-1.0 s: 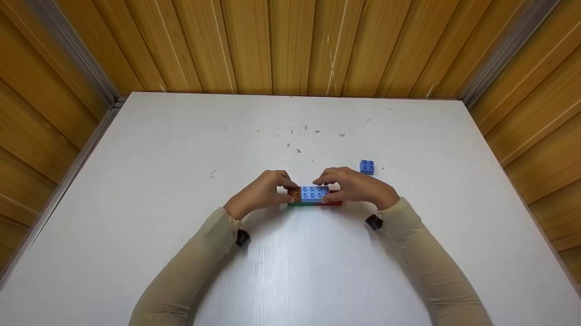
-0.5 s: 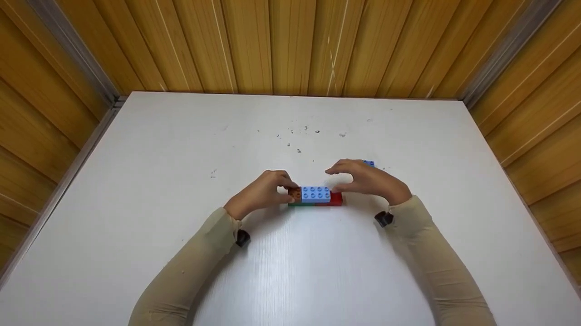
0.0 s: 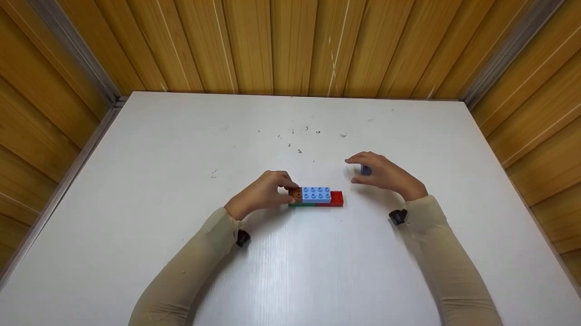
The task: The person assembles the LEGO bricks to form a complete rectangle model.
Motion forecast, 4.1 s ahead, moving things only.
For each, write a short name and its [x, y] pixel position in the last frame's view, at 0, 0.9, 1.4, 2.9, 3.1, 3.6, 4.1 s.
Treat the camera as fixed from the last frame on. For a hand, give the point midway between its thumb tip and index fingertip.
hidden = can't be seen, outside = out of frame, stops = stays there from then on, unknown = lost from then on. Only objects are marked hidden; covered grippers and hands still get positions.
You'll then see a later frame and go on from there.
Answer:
small blue square LEGO brick: [366, 169] [368, 168] [367, 169] [357, 176] [355, 178] [350, 180] [344, 183]
right hand: [355, 176] [373, 172] [373, 172] [363, 179] [361, 180] [356, 183] [351, 186]

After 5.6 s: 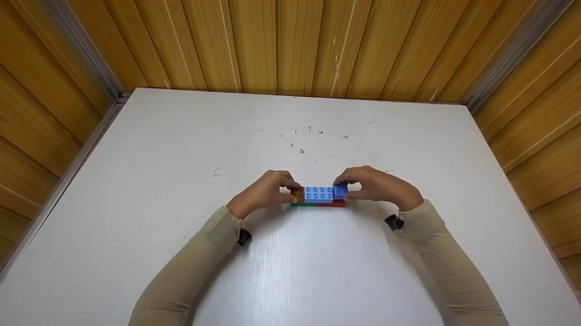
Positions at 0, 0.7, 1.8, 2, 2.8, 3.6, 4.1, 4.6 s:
small blue square LEGO brick: [340, 192] [339, 194] [338, 194] [338, 194] [338, 194] [336, 184] [336, 170] [333, 159]
multicolored LEGO brick assembly: [317, 197] [317, 197] [316, 197] [316, 196] [316, 197] [315, 187] [315, 172] [313, 162]
left hand: [303, 198] [303, 197] [304, 197] [303, 197] [304, 197] [302, 184] [300, 167] [297, 157]
right hand: [345, 196] [344, 198] [344, 199] [343, 199] [342, 200] [341, 188] [341, 173] [339, 158]

